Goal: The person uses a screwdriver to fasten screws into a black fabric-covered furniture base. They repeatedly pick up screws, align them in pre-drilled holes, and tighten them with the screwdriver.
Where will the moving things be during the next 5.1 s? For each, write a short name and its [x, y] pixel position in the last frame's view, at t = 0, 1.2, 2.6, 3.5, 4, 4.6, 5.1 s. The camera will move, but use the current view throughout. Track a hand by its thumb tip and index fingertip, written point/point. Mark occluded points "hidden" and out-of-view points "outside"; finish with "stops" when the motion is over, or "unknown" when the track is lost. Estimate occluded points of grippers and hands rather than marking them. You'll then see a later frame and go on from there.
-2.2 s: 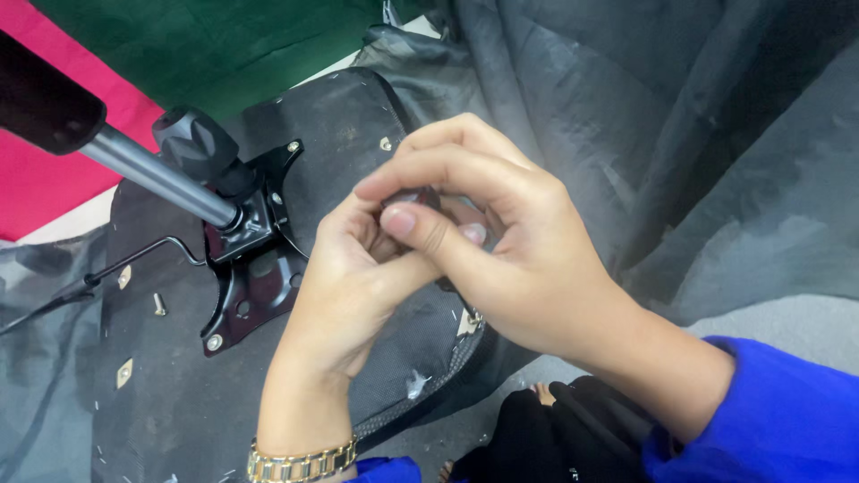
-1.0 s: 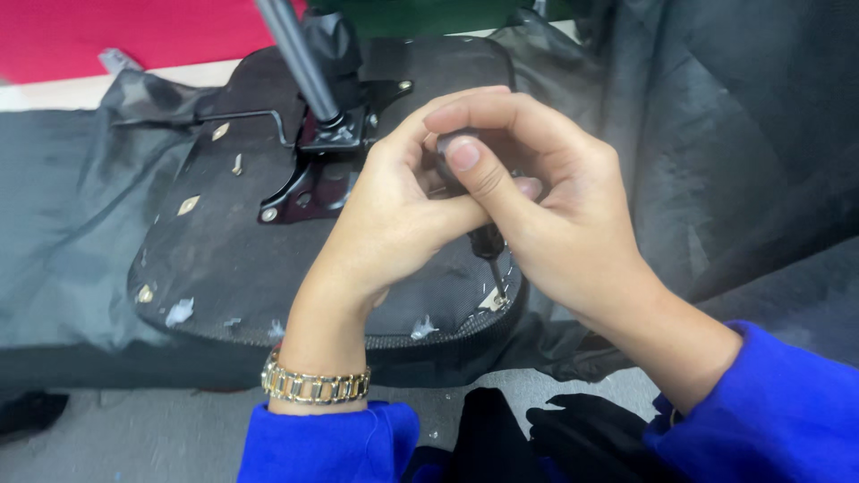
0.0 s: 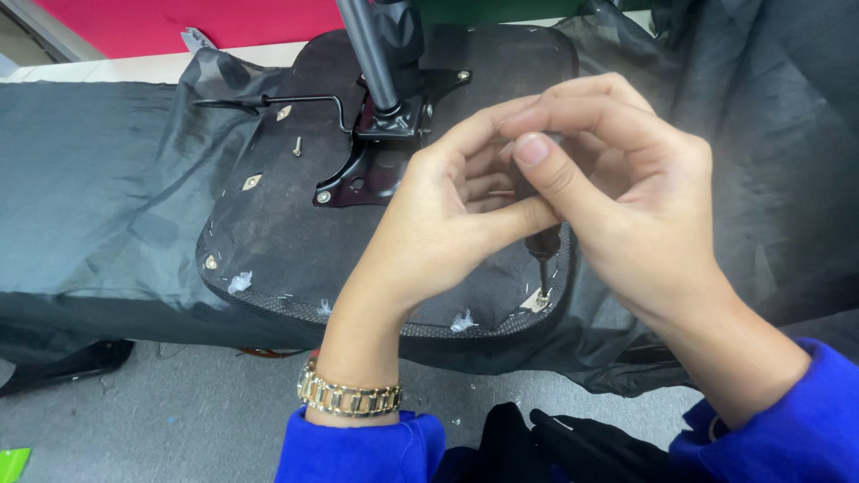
black and red screwdriver: [541, 228] [521, 230] [560, 207] [568, 187] [551, 197] [556, 203] [558, 190]
left hand: [557, 211]/[549, 114] [515, 192]/[487, 136] [569, 197]/[555, 124] [580, 191]/[554, 106] [574, 211]/[571, 114] [575, 199]/[574, 114] [591, 192]/[580, 108]
right hand: [528, 148]/[516, 123] [467, 145]/[455, 100] [543, 142]/[526, 121] [586, 132]/[579, 98] [585, 146]/[565, 121] [562, 140]/[539, 107] [557, 116]/[539, 88]

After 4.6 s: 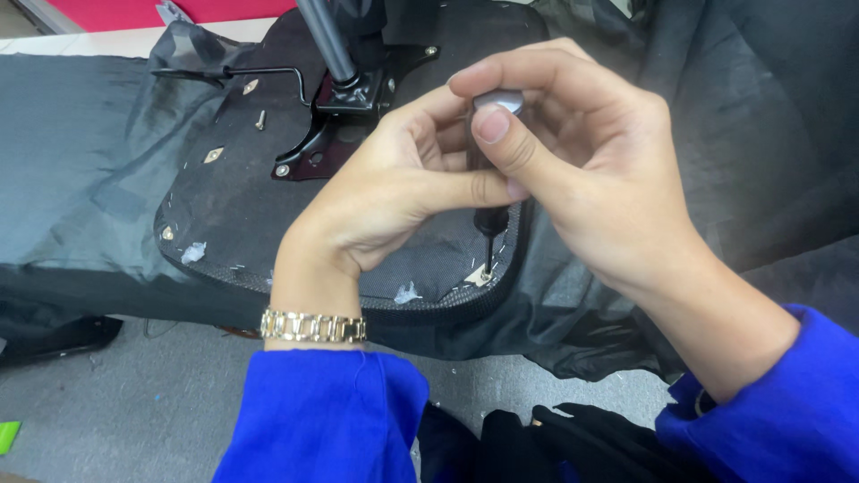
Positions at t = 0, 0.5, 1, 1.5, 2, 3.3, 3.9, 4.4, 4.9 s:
black and red screwdriver: [490, 190] [495, 177] [491, 163] [489, 163] [506, 161] [554, 90] [531, 184] [579, 251] [599, 235]
black office chair seat with metal column: [346, 140] [346, 140] [346, 140] [346, 140] [346, 140] [346, 140] [342, 116] [338, 125] [338, 113]
small silver screw: [486, 278] [486, 278] [486, 278] [486, 278] [486, 278] [498, 256] [483, 231] stops
left hand: [512, 186]/[520, 96] [531, 179]/[530, 91] [528, 179]/[524, 112] [527, 186]/[522, 113] [513, 210]/[505, 92] [514, 291]/[512, 257] [483, 295]/[442, 207] [486, 291]/[446, 213] [485, 282]/[450, 203]
right hand: [481, 119]/[465, 84] [479, 93]/[468, 64] [481, 84]/[466, 56] [472, 92]/[462, 66] [495, 89]/[488, 58] outside [480, 196]/[535, 172] [480, 191]/[533, 161] [516, 142]/[542, 148]

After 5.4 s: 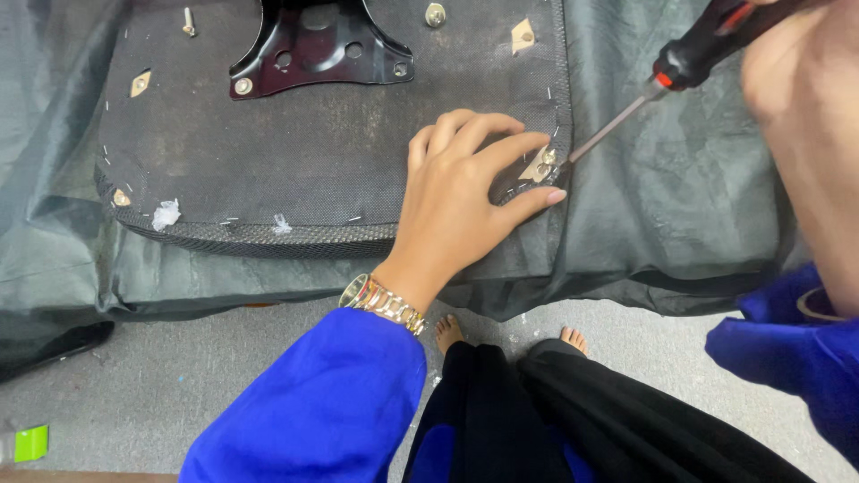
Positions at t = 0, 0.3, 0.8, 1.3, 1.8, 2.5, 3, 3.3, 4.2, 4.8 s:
black and red screwdriver: [695, 56] [677, 67] [647, 33] outside [611, 1] outside outside [680, 24] outside [729, 5]
small silver screw: [548, 158] [552, 175] [558, 171] [568, 167] [562, 169] [592, 179] [597, 167] [590, 185] [603, 182] [667, 156]
left hand: [560, 196]/[540, 152] [571, 189]/[552, 168] [569, 189]/[551, 175] [576, 197]/[563, 178] [575, 204]/[554, 188] [585, 208]/[556, 196] [596, 202]/[568, 184] [588, 208]/[562, 200] [581, 218]/[578, 189] [603, 205]/[592, 115]
right hand: outside outside/[763, 21] outside outside outside outside outside outside outside outside

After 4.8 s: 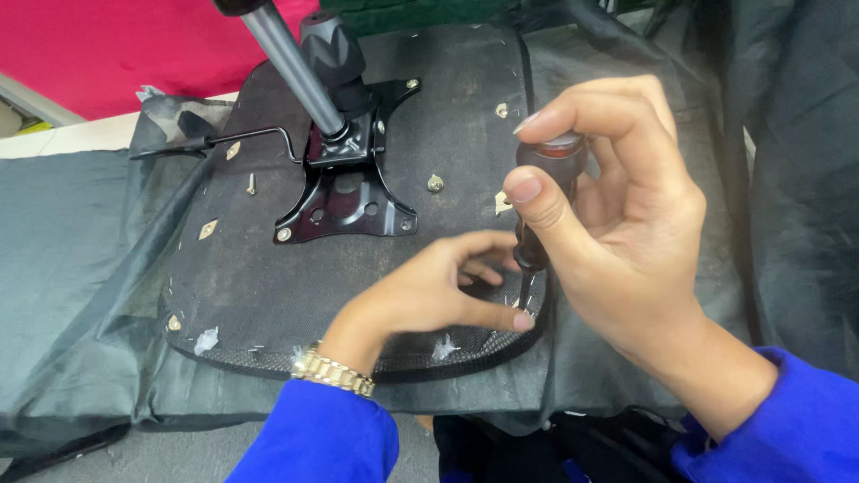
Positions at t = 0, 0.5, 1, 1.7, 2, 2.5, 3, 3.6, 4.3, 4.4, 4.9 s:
black and red screwdriver: [536, 235] [529, 228] [526, 242] [513, 229] [523, 238] [517, 239] [517, 243] [524, 233] [517, 216] [519, 221] [523, 223]
left hand: [525, 330]/[528, 247] [525, 260]/[557, 180] [557, 258]/[571, 159] [530, 247]/[543, 140] [538, 246]/[552, 124] [532, 248]/[541, 132] [531, 249]/[548, 153] [540, 231]/[545, 114] [536, 218]/[537, 107] [536, 214]/[537, 106] [544, 225]/[546, 120]
right hand: [510, 173]/[535, 130] [504, 181]/[516, 131] [502, 181]/[519, 139] [519, 176]/[498, 146] [504, 184]/[507, 143] [492, 189]/[500, 155] [482, 192]/[496, 128] [497, 165]/[503, 119] [517, 159]/[516, 92] [509, 159]/[503, 95] [526, 154]/[514, 116]

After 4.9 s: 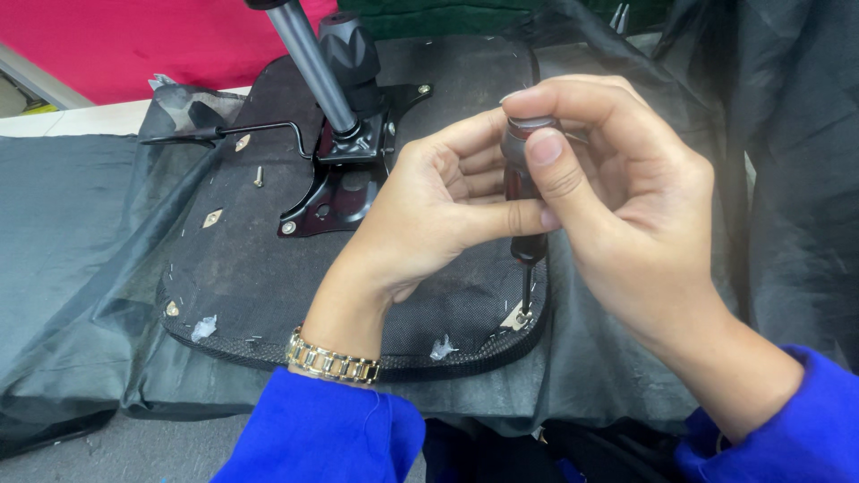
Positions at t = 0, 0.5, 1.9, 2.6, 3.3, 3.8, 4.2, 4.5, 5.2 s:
black and red screwdriver: [529, 217] [531, 210] [539, 210] [532, 207] [525, 207] [507, 213] [515, 219] [525, 237] [512, 240]
small silver screw: [525, 315] [525, 315] [525, 315] [525, 315] [525, 315] [525, 315] [509, 301] [511, 317] [505, 313]
left hand: [548, 220]/[551, 120] [553, 210]/[541, 94] [564, 220]/[555, 124] [556, 217]/[546, 121] [540, 216]/[527, 129] [532, 224]/[513, 141] [520, 344]/[518, 284] [524, 331]/[520, 312] [535, 320]/[498, 314]
right hand: [534, 148]/[523, 111] [555, 151]/[543, 99] [552, 130]/[552, 90] [553, 143]/[544, 77] [499, 179]/[519, 83] [484, 197]/[502, 97] [512, 196]/[515, 108] [503, 189]/[541, 115] [498, 186]/[527, 114]

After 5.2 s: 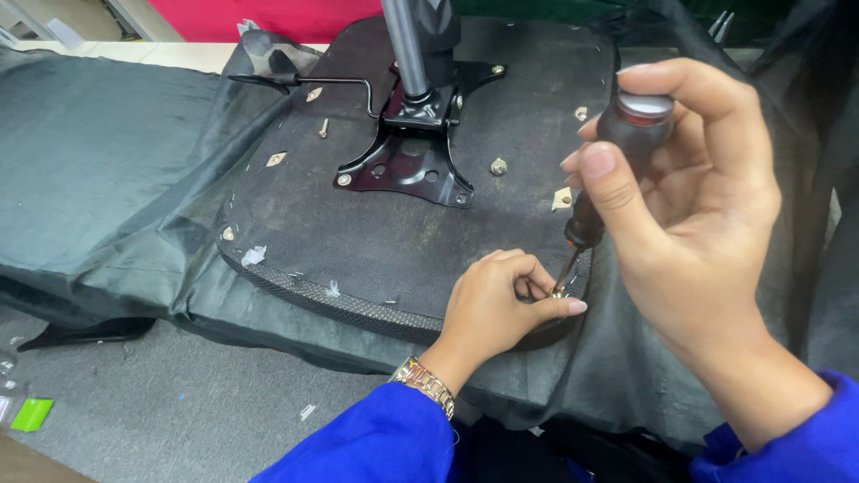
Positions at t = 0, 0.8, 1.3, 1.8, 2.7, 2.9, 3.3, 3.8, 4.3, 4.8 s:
black and red screwdriver: [592, 212] [686, 131] [695, 76] [650, 25] [606, 38] [611, 25] [612, 32] [615, 21] [623, 26] [631, 22]
small silver screw: [556, 295] [494, 231] hidden hidden hidden hidden hidden hidden hidden hidden
left hand: [581, 311]/[542, 299] [508, 234]/[496, 227] [495, 187]/[496, 167] [559, 109]/[583, 68] [640, 56]/[619, 2] [641, 20]/outside [643, 41]/outside [644, 37]/[629, 10] [641, 44]/[634, 17] [647, 39]/[629, 20]
right hand: [589, 156]/[636, 86] [749, 72]/[804, 23] [775, 26]/[764, 46] outside unknown

